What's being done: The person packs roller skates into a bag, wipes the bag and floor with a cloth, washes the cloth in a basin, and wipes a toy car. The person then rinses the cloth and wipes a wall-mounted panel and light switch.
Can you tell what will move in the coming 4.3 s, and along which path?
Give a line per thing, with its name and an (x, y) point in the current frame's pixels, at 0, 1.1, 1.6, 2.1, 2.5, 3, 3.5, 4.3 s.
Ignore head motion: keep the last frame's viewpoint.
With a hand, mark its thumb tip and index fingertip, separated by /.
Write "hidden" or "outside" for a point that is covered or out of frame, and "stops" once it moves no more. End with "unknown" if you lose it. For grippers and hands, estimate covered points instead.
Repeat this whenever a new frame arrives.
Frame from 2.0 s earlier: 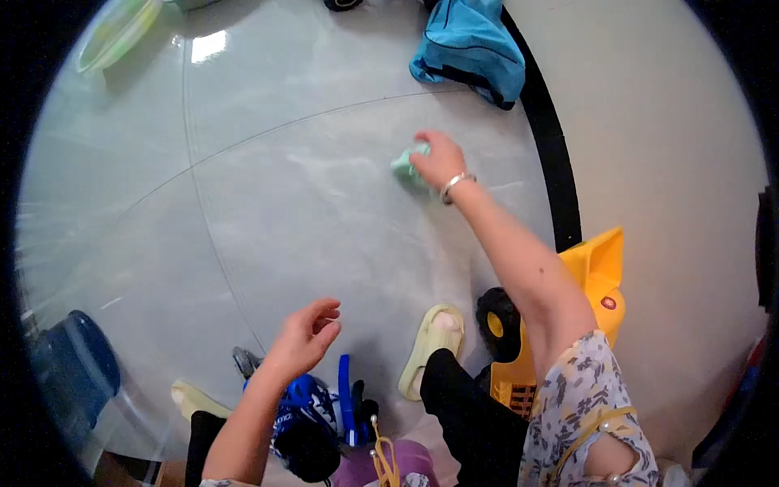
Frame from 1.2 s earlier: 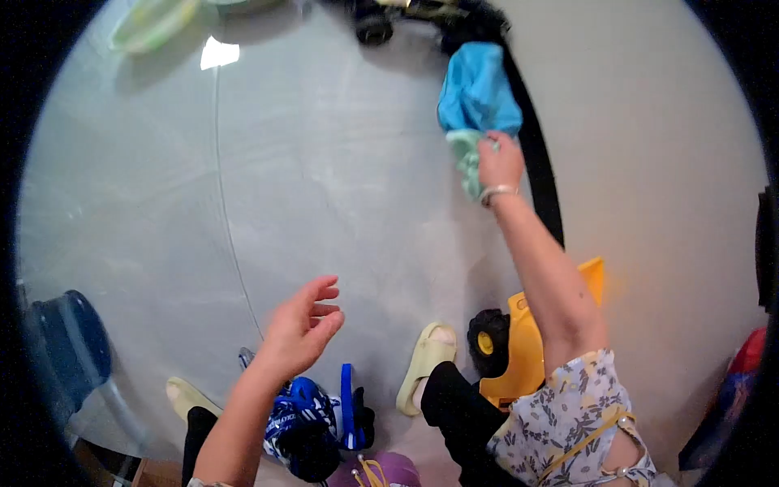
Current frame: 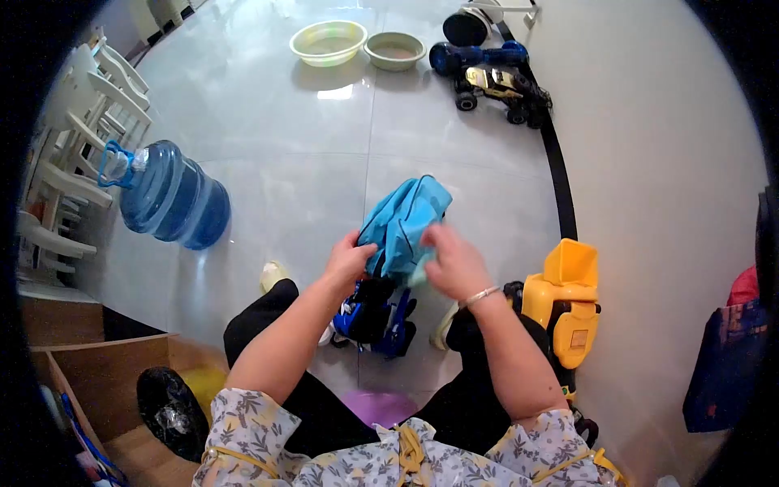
light green cloth: (420, 270) hidden hidden hidden hidden (435, 294) (389, 281) hidden
light blue skate bag: (404, 225) (412, 208) (383, 223) (373, 223) (373, 229) (372, 239) (373, 232) (391, 244)
small plastic water bottle with green label: hidden hidden hidden hidden hidden (435, 243) (376, 235) (213, 317)
left hand: (376, 244)/(377, 236) (343, 181)/(345, 171) (332, 192)/(330, 182) (332, 197)/(329, 191) unknown
right hand: (431, 267)/(418, 242) (404, 291)/(390, 261) (433, 260)/(436, 262) (380, 225)/(378, 215) (386, 244)/(388, 228) (439, 278)/(455, 254) (395, 264)/(403, 232) (393, 252)/(398, 248)

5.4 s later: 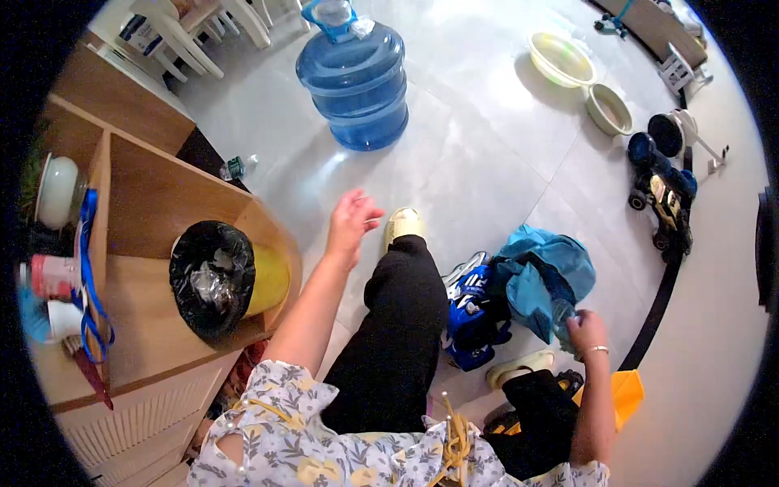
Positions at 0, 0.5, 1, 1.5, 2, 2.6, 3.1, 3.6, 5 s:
light green cloth: (565, 335) (552, 485) (497, 422) (491, 365) (478, 349) (608, 287) (688, 336) (665, 347) (631, 321)
light blue skate bag: (544, 278) (544, 278) (544, 278) (544, 278) (544, 278) (605, 249) (676, 254) (719, 197) (636, 290)
small plastic water bottle with green label: (561, 304) (587, 423) (315, 205) (245, 192) (248, 212) hidden hidden hidden hidden
left hand: (366, 203)/(358, 194) (537, 446)/(590, 424) (331, 224)/(310, 158) (243, 182)/(235, 170) (246, 199)/(246, 193) (486, 210)/(493, 182) (643, 161)/(634, 149) unknown
right hand: (573, 321)/(578, 318) (596, 454)/(616, 442) (545, 383)/(565, 363) (517, 347)/(518, 340) (489, 328)/(491, 325) (623, 276)/(626, 269) (703, 326)/(702, 316) (694, 319)/(690, 304) (628, 302)/(631, 296)

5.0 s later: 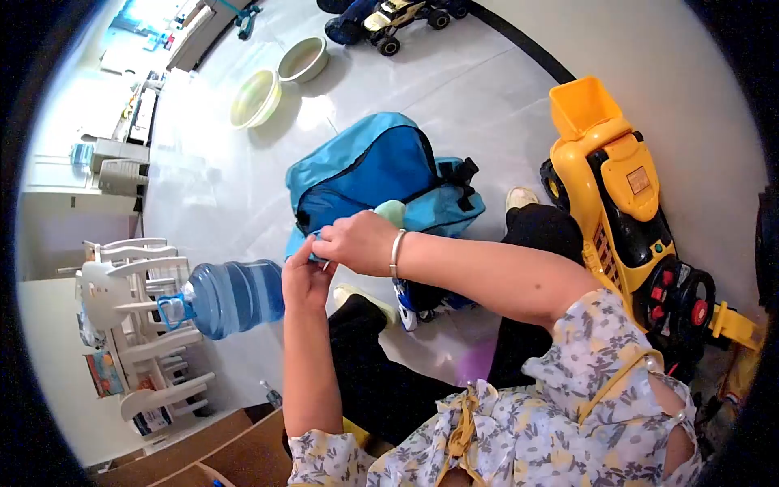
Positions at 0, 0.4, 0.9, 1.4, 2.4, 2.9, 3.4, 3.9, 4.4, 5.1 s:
light green cloth: (389, 213) (410, 247) (452, 250) (436, 213) (625, 186) stops
light blue skate bag: (375, 183) (324, 215) (268, 262) (296, 261) (293, 264) (280, 267) (291, 278) (310, 273) (331, 242) (348, 190)
blue and white roller skate: (414, 298) (414, 298) (414, 298) (414, 298) (414, 298) (404, 296) (399, 303) (398, 322) (378, 262) (385, 220)
left hand: (304, 236)/(312, 234) (268, 256)/(269, 245) (237, 287)/(237, 277) (242, 286)/(244, 278) (239, 291)/(240, 281) (229, 299)/(232, 293) (245, 298)/(239, 291) (262, 286)/(261, 275) (304, 279)/(300, 261) (302, 257)/(301, 248)
right hand: (331, 255)/(327, 249) (371, 227)/(374, 223) (428, 240)/(431, 236) (433, 210)/(427, 197) (432, 235)/(435, 214) (408, 301)/(422, 287) (398, 306)/(396, 293) (406, 327)/(407, 318) (389, 254)/(377, 239) (416, 207)/(410, 194)

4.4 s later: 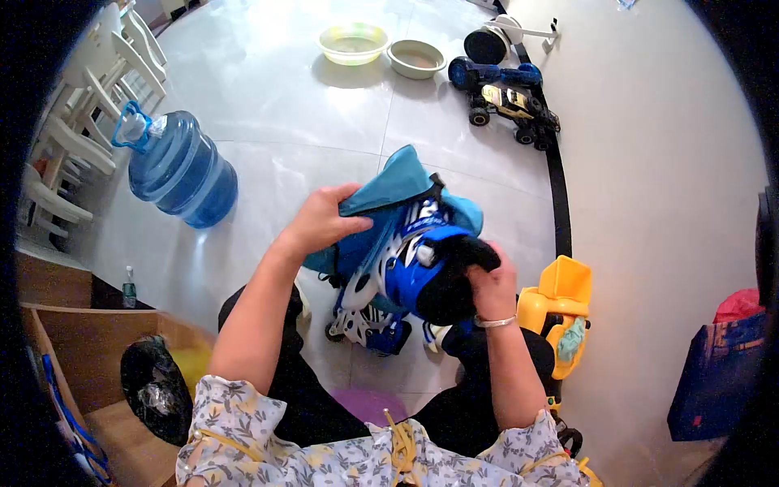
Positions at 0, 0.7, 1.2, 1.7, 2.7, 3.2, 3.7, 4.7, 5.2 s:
light blue skate bag: (383, 207) (427, 182) (419, 202) (446, 220) (405, 225) (391, 202) (413, 234) (385, 299) (374, 284)
blue and white roller skate: (420, 262) (460, 236) (451, 241) (445, 251) (390, 249) (392, 220) (412, 247) hidden hidden
blue and white roller skate: (371, 326) (371, 326) (371, 326) (371, 326) (371, 326) (379, 312) (427, 313) (384, 374) (380, 308)
left hand: (365, 220)/(372, 199) (358, 195)/(361, 186) (351, 195)/(352, 192) (392, 222)/(395, 217) (352, 175)/(369, 172) (328, 163)/(345, 159) (352, 197)/(368, 193) (342, 293)/(353, 282) (338, 305)/(337, 290)
right hand: (469, 268)/(471, 249) (521, 254)/(521, 242) (520, 257)/(520, 243) (479, 261)/(487, 247) (414, 246)/(427, 235) (404, 314)/(410, 322) (423, 319)/(440, 322) (414, 371)/(419, 367) (388, 298)/(394, 299)

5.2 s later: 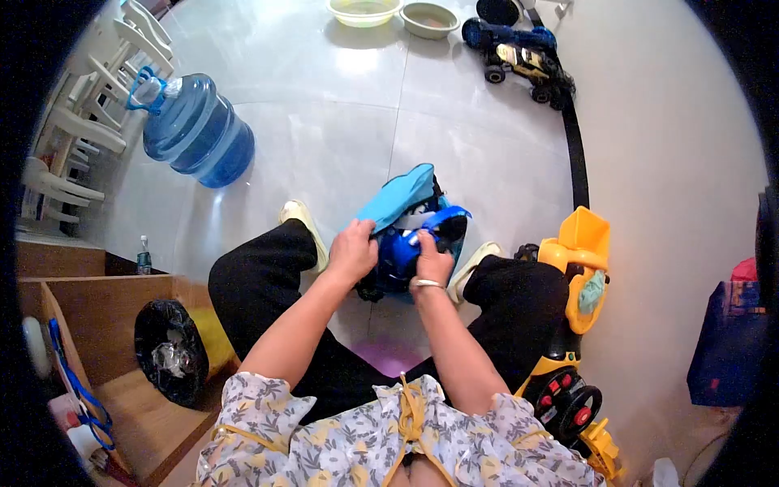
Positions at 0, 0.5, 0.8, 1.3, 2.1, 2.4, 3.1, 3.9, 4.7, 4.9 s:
light blue skate bag: (408, 219) (417, 224) (410, 228) (540, 242) outside outside (639, 383) outside outside outside
blue and white roller skate: (414, 243) (411, 237) (408, 240) (480, 264) hidden outside hidden hidden hidden hidden
left hand: (374, 240)/(372, 226) (377, 223)/(375, 217) (374, 214)/(368, 212) (435, 42)/(419, 37) unknown
right hand: (422, 232)/(426, 236) (400, 242)/(411, 252) (449, 231)/(455, 237) (631, 310)/(627, 269) (680, 409)/(669, 408) (636, 410)/(645, 373) (696, 348)/(685, 365) outside outside outside

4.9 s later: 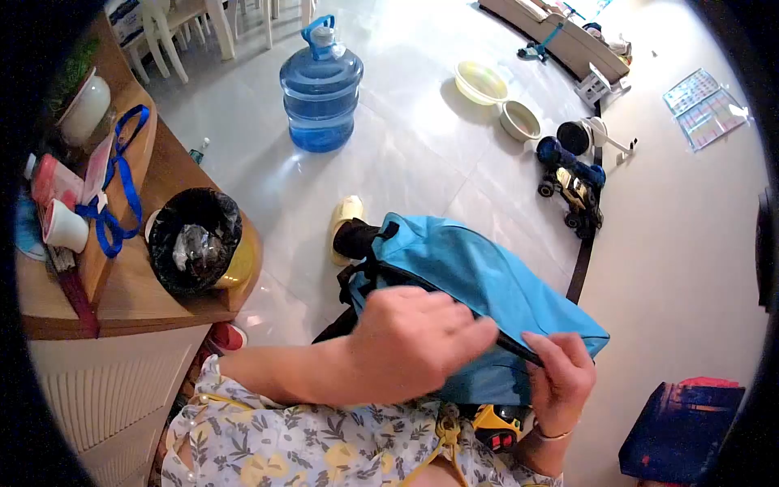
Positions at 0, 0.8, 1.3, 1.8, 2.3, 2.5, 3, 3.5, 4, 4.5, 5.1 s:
light green cloth: (561, 361) (561, 361) (576, 350) (594, 282) (462, 276) (464, 283) (558, 188) (505, 213) (508, 239) (483, 288) (463, 272)
light blue skate bag: (469, 298) (576, 310) (560, 304) (576, 242) (548, 212) (557, 204) (587, 246) (560, 258) (484, 246) (488, 248) (536, 295)
left hand: (460, 342)/(479, 330) (537, 337)/(559, 272) (587, 265)/(586, 233) (610, 186)/(584, 172) (530, 133)/(538, 150) (535, 141)/(537, 152) (582, 204)/(572, 190) (565, 200)/(569, 152) (529, 191)/(540, 180) (538, 204)/(534, 195) (529, 202)/(523, 201)
right hand: (531, 365)/(530, 339) (562, 356)/(577, 332) (584, 351)/(590, 348) (633, 310)/(635, 299) (551, 335)/(556, 329) (548, 339)/(553, 329) (603, 242)/(609, 223) (570, 286)/(580, 259) (555, 288)/(568, 267) (522, 335)/(535, 314) (522, 310)/(531, 288)

